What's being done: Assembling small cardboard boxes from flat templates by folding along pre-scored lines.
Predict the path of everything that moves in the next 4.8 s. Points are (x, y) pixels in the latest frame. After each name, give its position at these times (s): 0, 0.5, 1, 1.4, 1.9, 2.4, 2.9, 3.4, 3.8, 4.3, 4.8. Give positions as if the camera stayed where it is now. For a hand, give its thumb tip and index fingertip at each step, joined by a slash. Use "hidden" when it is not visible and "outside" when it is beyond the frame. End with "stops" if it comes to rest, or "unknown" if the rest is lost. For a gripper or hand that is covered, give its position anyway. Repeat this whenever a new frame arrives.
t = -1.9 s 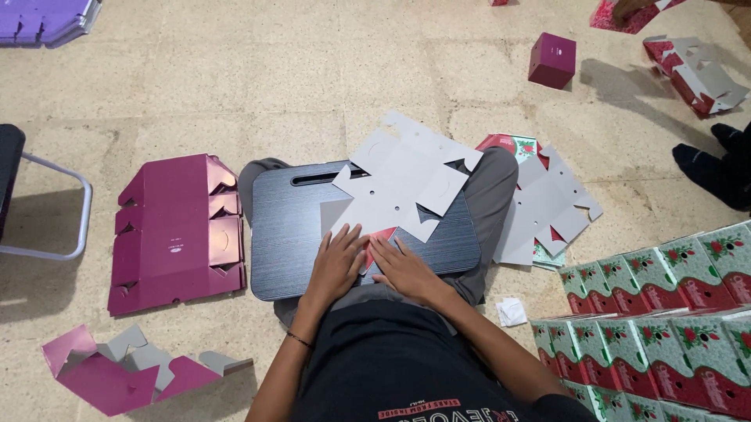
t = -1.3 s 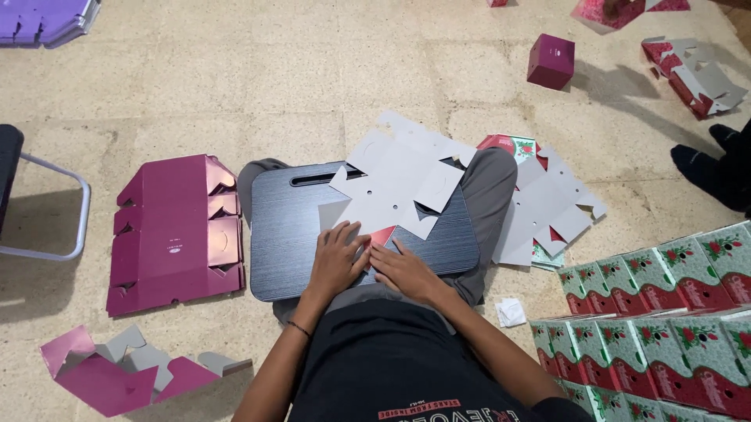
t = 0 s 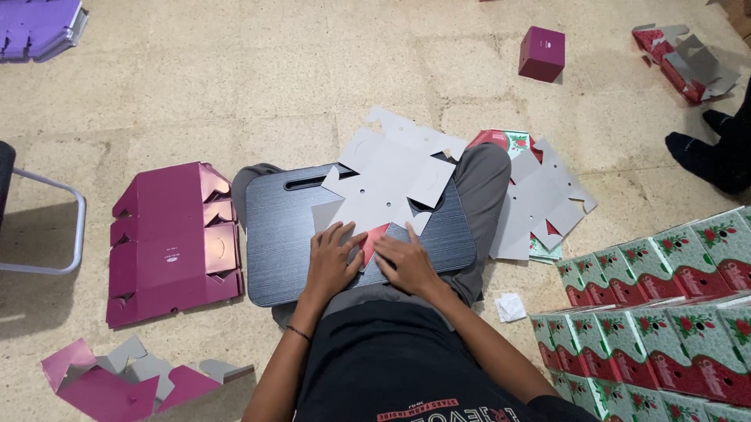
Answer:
grey-backed red and mint cardboard box template: (385, 182) (383, 184) (390, 190) (392, 195) (393, 196) (390, 196) (387, 199) stops
left hand: (362, 251)/(367, 235) (363, 249)/(363, 235) (366, 246)/(373, 229) (366, 248)/(374, 233) (364, 251)/(374, 234) (375, 263)/(382, 227) (370, 248)/(377, 226) (369, 249)/(372, 228) stops
right hand: (376, 255)/(373, 245) (370, 274)/(365, 270) (418, 242)/(424, 237) (389, 250)/(395, 223) (399, 236)/(410, 206) (368, 273)/(378, 241) (373, 253)/(385, 223) (368, 273)/(368, 242) (369, 258)/(379, 228) (372, 252)/(384, 223) (374, 253)/(376, 233)

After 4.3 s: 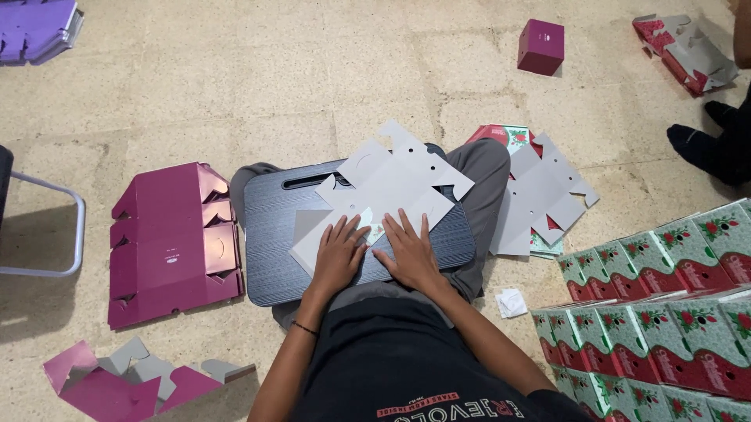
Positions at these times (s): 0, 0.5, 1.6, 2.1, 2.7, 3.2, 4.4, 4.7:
grey-backed red and mint cardboard box template: (380, 197) (380, 198) (371, 199) (360, 196) (360, 207) (360, 208) (358, 208) (353, 209)
left hand: (366, 246)/(370, 229) (365, 246)/(370, 228) (361, 239)/(363, 224) (355, 236)/(355, 222) (362, 253)/(359, 239) (367, 233)/(357, 213) (367, 238)/(369, 217) (363, 239)/(366, 219)
right hand: (371, 251)/(382, 222) (373, 252)/(374, 232) (397, 232)/(411, 212) (399, 230)/(420, 205) (366, 261)/(377, 222) (370, 264)/(385, 222) (374, 244)/(397, 212) (365, 274)/(369, 236)

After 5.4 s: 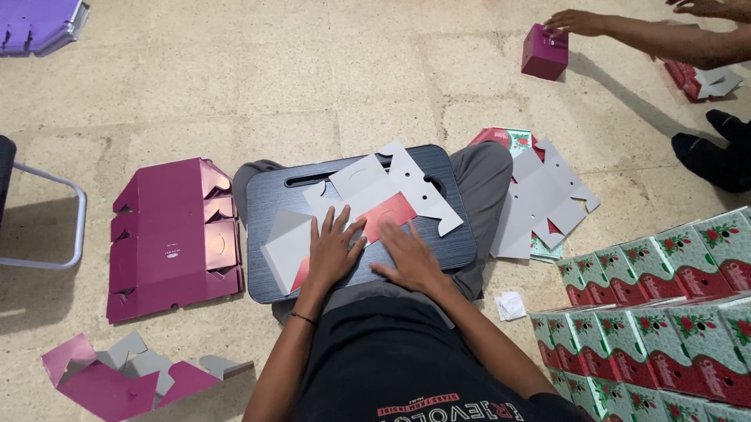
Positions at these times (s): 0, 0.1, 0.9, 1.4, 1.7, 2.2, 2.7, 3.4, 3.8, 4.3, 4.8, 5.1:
left hand: (365, 238)/(364, 221) (366, 237)/(364, 222) (372, 237)/(358, 223) (372, 240)/(359, 223) (372, 240)/(359, 224) (372, 239)/(358, 222) (372, 240)/(358, 222) (372, 241)/(359, 224) (371, 241)/(358, 224) (367, 233)/(356, 220) (372, 239)/(361, 219) (375, 249)/(368, 232)
right hand: (366, 271)/(372, 235) (365, 276)/(367, 238) (437, 219)/(459, 200) (412, 230)/(427, 195) (436, 221)/(446, 206) (395, 242)/(409, 211) (396, 248)/(415, 215) (396, 236)/(421, 208) (387, 245)/(409, 214) (380, 252)/(406, 220) (412, 215)/(429, 200) (410, 233)/(415, 205)

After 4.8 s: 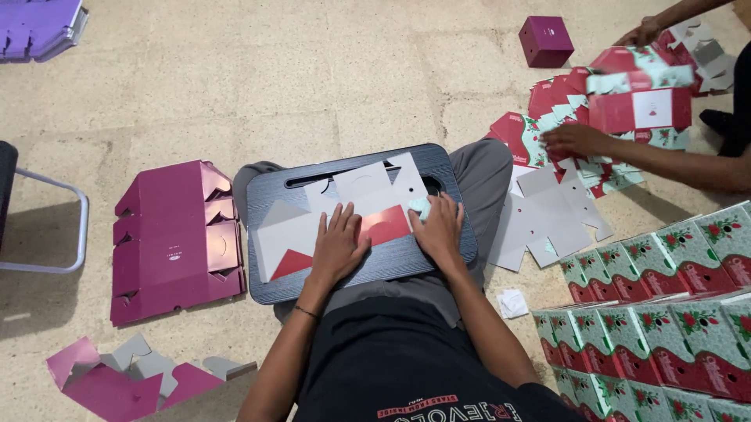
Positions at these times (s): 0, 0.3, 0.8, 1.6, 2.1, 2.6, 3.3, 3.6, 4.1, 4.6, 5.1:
grey-backed red and mint cardboard box template: (352, 219) (351, 220) (353, 191) (354, 197) (354, 197) (355, 196) (354, 196) (354, 196) (353, 195) (355, 199) (365, 202)
left hand: (371, 238)/(360, 219) (375, 249)/(368, 231) (372, 234)/(359, 218) (353, 235)/(356, 220) (367, 243)/(356, 221) (367, 243)/(357, 221) (367, 243)/(357, 220) (367, 243)/(357, 220) (367, 243)/(357, 221) (366, 246)/(349, 217) (347, 267)/(348, 221)
right hand: (411, 214)/(428, 198) (409, 231)/(414, 204) (364, 276)/(358, 261) (369, 272)/(366, 263) (375, 248)/(367, 242) (373, 250)/(370, 253) (370, 254)/(371, 259) (371, 246)/(367, 242) (372, 244)/(364, 243) (397, 231)/(395, 228) (386, 234)/(389, 225)

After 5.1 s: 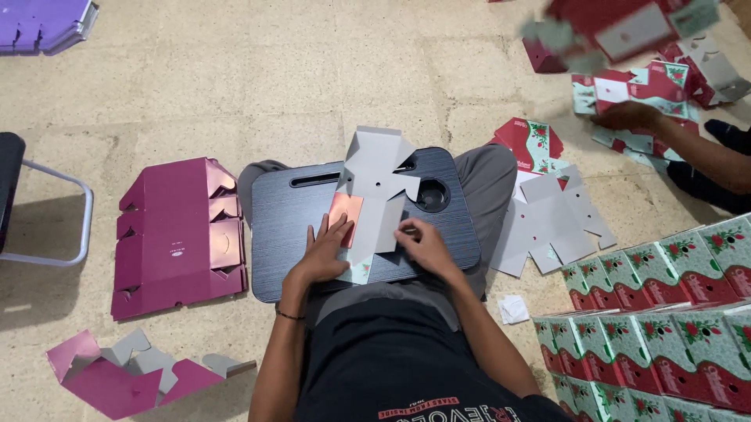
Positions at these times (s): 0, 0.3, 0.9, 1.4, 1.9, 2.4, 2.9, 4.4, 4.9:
grey-backed red and mint cardboard box template: (370, 203) (370, 203) (371, 203) (372, 203) (371, 203) (371, 202) (373, 202) (373, 220) (373, 219)
left hand: (350, 268)/(352, 221) (356, 265)/(352, 216) (359, 252)/(362, 223) (362, 248)/(361, 223) (364, 247)/(361, 223) (365, 248)/(361, 224) (368, 245)/(360, 226) stops
right hand: (390, 235)/(393, 227) (364, 258)/(367, 226) (367, 261)/(370, 231) (372, 243)/(374, 217) (373, 228)/(373, 204) (371, 248)/(370, 222) (369, 265)/(366, 235) (405, 228)/(409, 205) (381, 254)/(400, 222)

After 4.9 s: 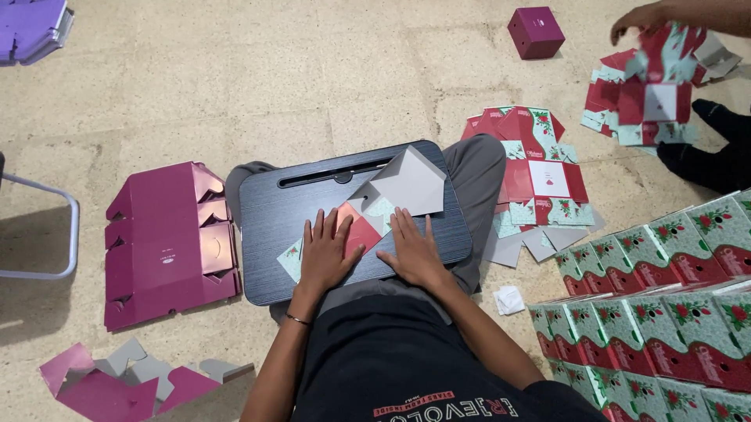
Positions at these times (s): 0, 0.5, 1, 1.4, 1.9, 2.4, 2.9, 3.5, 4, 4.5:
grey-backed red and mint cardboard box template: (363, 216) (363, 216) (363, 216) (363, 215) (351, 230) stops
left hand: (364, 244)/(351, 217) (365, 244)/(352, 217) (365, 245)/(352, 217) (365, 245)/(358, 221) (373, 242)/(367, 219) stops
right hand: (372, 251)/(391, 218) (372, 251)/(389, 217) (374, 251)/(389, 217) (365, 266)/(379, 230) (367, 272)/(375, 242) (407, 219)/(411, 204) (395, 235)/(397, 230) (392, 236)/(394, 235) (397, 233)/(401, 233) (408, 222)/(413, 227)

